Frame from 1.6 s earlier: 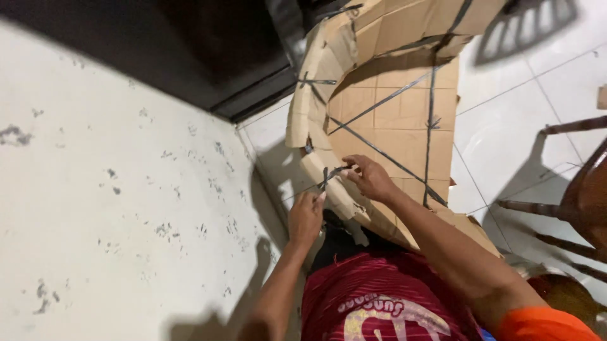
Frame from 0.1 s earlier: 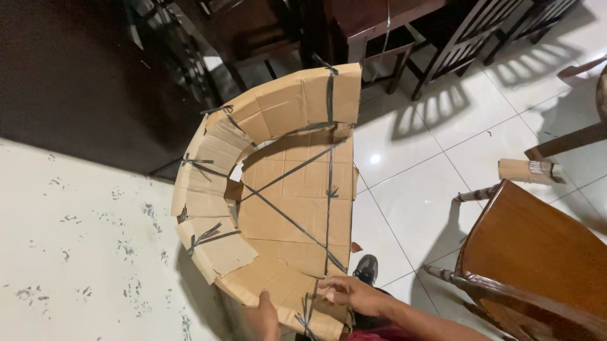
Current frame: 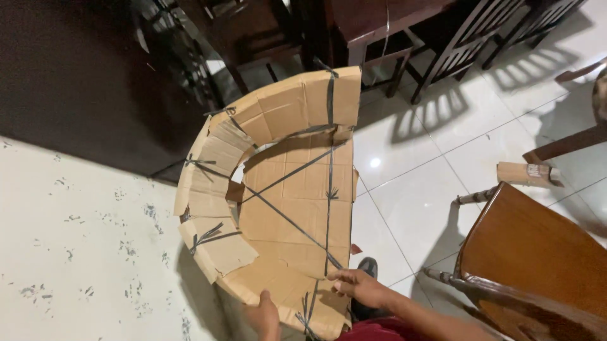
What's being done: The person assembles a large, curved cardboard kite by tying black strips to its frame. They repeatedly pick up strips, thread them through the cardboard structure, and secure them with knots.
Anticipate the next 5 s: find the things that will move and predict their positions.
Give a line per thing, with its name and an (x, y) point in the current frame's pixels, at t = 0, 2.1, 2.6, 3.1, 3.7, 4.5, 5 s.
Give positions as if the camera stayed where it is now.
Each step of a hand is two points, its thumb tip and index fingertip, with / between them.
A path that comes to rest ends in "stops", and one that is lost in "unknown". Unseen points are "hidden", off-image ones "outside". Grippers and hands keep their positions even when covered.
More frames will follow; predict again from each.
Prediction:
right hand: (336, 285)/(328, 280) (416, 125)/(412, 130) (395, 46)/(390, 46) outside/(375, 1) outside outside outside

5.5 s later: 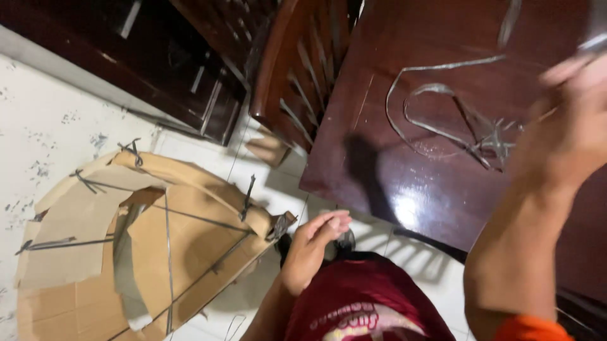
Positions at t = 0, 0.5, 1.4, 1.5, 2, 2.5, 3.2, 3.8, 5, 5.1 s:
black plastic strip: (590, 45) (308, 248) outside outside outside outside outside outside outside outside
left hand: (337, 220)/(346, 213) (264, 243)/(282, 247) outside outside outside outside outside outside outside outside
right hand: (540, 104)/(549, 95) (321, 249)/(317, 256) unknown

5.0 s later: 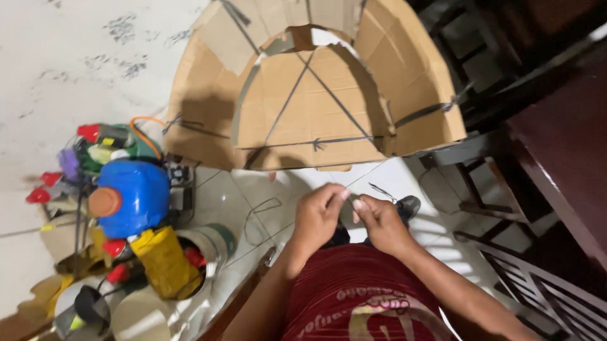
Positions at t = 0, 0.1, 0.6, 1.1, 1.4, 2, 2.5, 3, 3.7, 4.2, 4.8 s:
black plastic strip: (352, 197) (350, 196) (329, 209) (324, 213) (366, 221) (398, 207) (337, 174) (272, 89) (273, 85) (208, 92) (175, 83)
left hand: (347, 197)/(351, 197) (339, 193)/(342, 195) (321, 204)/(323, 205) (299, 202)/(308, 202) (359, 229)/(366, 231) (358, 250)/(364, 259) (303, 232)/(307, 241) (231, 145)/(232, 153) (180, 99)/(182, 108) (163, 92)/(167, 56) (177, 35)/(171, 50)
right hand: (356, 200)/(356, 216) (356, 201)/(354, 218) (338, 213)/(337, 223) (343, 225)/(341, 236) (392, 187)/(378, 202) (444, 170)/(434, 175) (390, 131)/(365, 124) (347, 33)/(354, 43) (357, 67)/(353, 78) (254, 109)/(253, 116) (187, 81)/(176, 88)

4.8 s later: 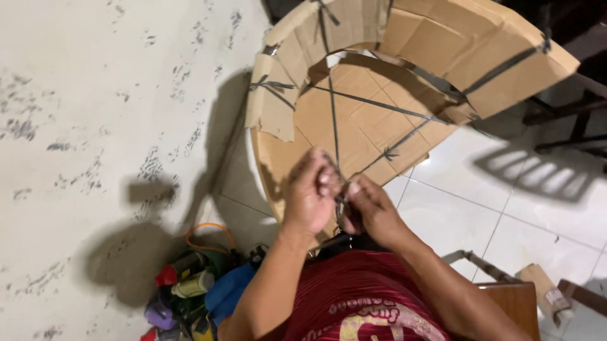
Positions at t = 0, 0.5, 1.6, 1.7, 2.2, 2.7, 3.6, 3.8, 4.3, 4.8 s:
black plastic strip: (341, 194) (380, 166) (355, 176) (331, 188) (309, 167) (250, 147) (255, 139) (255, 136) (261, 134) (246, 140)
left hand: (320, 149)/(319, 167) (335, 177)/(332, 185) (250, 186)/(252, 192) (268, 185)/(270, 195) (261, 151)/(266, 161) (218, 141)/(229, 142) (257, 148)/(263, 148) (243, 127)/(251, 141) (255, 128)/(263, 125) (247, 123)/(249, 141)
right hand: (348, 185)/(336, 197) (435, 154)/(428, 160) (374, 173)/(364, 168) (341, 171)/(334, 169) (311, 173)/(311, 176) (318, 149)/(318, 158) (256, 139)/(264, 137) (269, 143)/(270, 136) (274, 139)/(272, 134) (257, 151)/(258, 135)

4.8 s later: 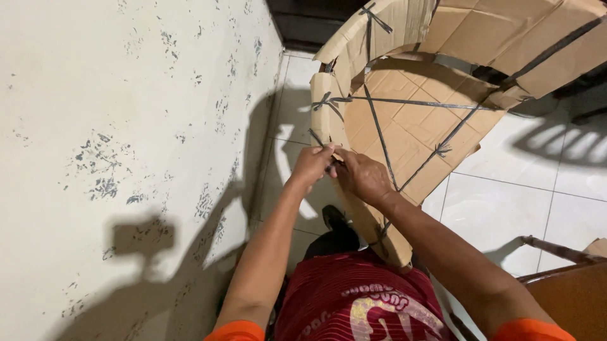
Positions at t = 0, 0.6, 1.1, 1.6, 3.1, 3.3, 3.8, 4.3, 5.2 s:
black plastic strip: (330, 161) (339, 162) (336, 156) (340, 167) (347, 170) (331, 176) (325, 178) (335, 168) (327, 173)
left hand: (333, 144)/(335, 162) (340, 172)/(336, 174) (299, 168)/(302, 177) (313, 152)/(318, 164) (329, 180)/(329, 182) (322, 181)/(322, 181) (296, 201)/(302, 201) (330, 160)/(337, 168) (298, 204)/(298, 201)
right hand: (340, 170)/(340, 154) (338, 162)/(340, 164) (368, 142)/(368, 148) (366, 132)/(363, 142) (370, 141)/(370, 148) (337, 170)/(343, 166) (333, 171)/(342, 167) (336, 172)/(342, 169) (345, 171)/(346, 174)

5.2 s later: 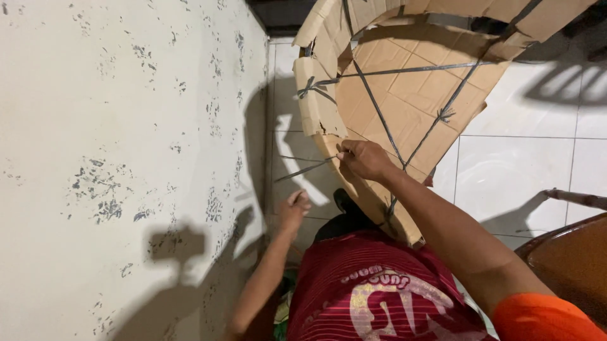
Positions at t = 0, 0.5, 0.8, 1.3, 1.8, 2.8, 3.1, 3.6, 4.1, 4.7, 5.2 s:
black plastic strip: (322, 162) (329, 160) (327, 160) (325, 165) (331, 157) (332, 156) (331, 156) (343, 151) (340, 150) (333, 149) (331, 151)
left hand: (301, 197)/(301, 193) (320, 155)/(327, 158) (301, 146)/(310, 149) (329, 173)/(318, 161) (318, 145)/(324, 143) (326, 153)/(329, 162) (320, 149)/(330, 158) (337, 148)/(338, 149) (336, 166)/(335, 165) (332, 146)/(335, 157) (324, 152)/(315, 137)
right hand: (339, 157)/(342, 160) (340, 158)/(341, 161) (339, 157)/(341, 160) (339, 157)/(341, 160) (339, 158)/(341, 161) (340, 155)/(340, 159) (339, 156)/(341, 161) (352, 159)/(351, 161) (343, 140)/(348, 141) (341, 150)/(340, 148) (335, 151)/(338, 152)

